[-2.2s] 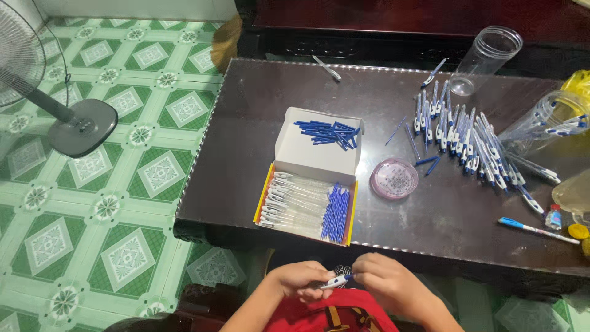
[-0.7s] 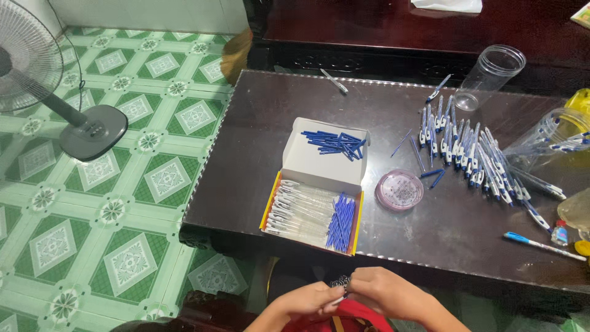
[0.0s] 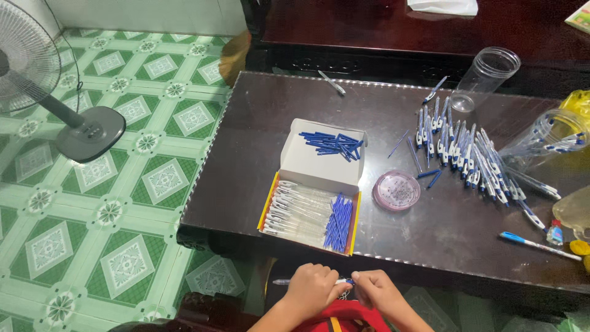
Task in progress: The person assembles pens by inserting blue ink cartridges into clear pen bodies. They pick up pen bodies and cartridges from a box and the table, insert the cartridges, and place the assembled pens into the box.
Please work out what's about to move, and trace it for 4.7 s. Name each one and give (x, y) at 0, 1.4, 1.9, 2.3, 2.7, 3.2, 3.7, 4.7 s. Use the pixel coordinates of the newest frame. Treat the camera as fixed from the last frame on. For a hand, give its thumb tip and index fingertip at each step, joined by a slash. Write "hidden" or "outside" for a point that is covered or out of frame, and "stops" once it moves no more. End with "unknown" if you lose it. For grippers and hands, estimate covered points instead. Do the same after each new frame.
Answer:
clear pen body with white clip: (315, 281) (327, 299) (305, 268) (305, 267) (305, 258) (298, 256) (296, 265) (283, 260)
dark blue pen plunger: (350, 281) (341, 297) (352, 206) (359, 153) (347, 134) hidden hidden hidden
blue ink cartridge: hidden hidden hidden hidden hidden hidden (345, 249) (347, 208)
left hand: (351, 286)/(329, 286) (331, 292)/(318, 302) (313, 264)/(311, 273) (313, 265)/(312, 269) (315, 259)/(315, 260) (324, 268)/(325, 255) (321, 263)/(332, 252) (294, 248)/(300, 238)
right hand: (352, 274)/(365, 301) (345, 301)/(342, 298) (380, 233)/(378, 227) (356, 155)/(356, 151) (322, 250)/(318, 243) (329, 259)/(324, 255) (345, 249)/(342, 249) (345, 208)/(353, 202)

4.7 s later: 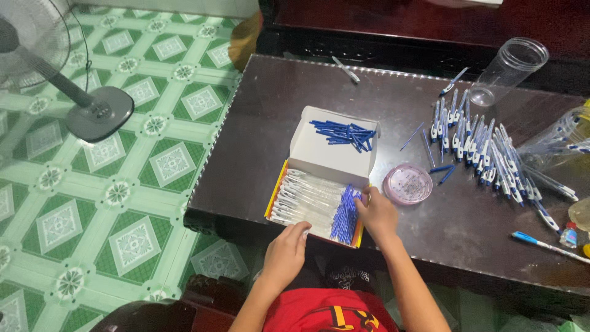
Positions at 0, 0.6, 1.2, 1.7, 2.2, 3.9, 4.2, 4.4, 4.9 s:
clear pen body with white clip: (291, 247) (380, 183) (363, 169) (316, 174) hidden hidden hidden hidden hidden
left hand: (302, 236)/(310, 227) (395, 188)/(403, 184) (386, 176)/(388, 170) (319, 181)/(318, 171) (303, 169)/(303, 157) (285, 203)/(285, 191) stops
right hand: (356, 199)/(364, 193) (408, 224)/(410, 226) (407, 227)/(408, 230) stops

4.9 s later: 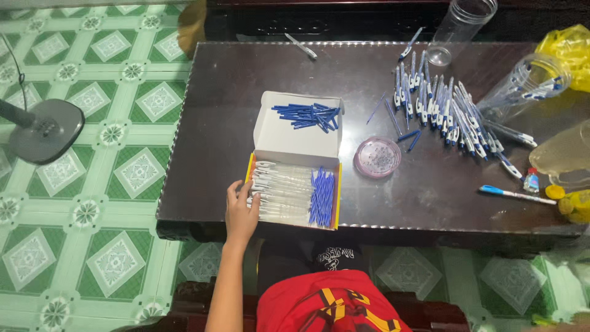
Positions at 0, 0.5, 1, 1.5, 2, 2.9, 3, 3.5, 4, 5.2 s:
clear pen with white clip and blue insert: hidden hidden hidden hidden (458, 141) (331, 259) (328, 262) (309, 243) (302, 262) (289, 252)
left hand: (258, 195)/(253, 183) (257, 198)/(251, 183) (231, 241)/(221, 232) (246, 242)/(238, 241) (265, 254)/(260, 253) (365, 267)/(363, 259) (362, 268)/(361, 262) (348, 250)/(349, 243) (340, 266)/(337, 259) (312, 240)/(316, 227)

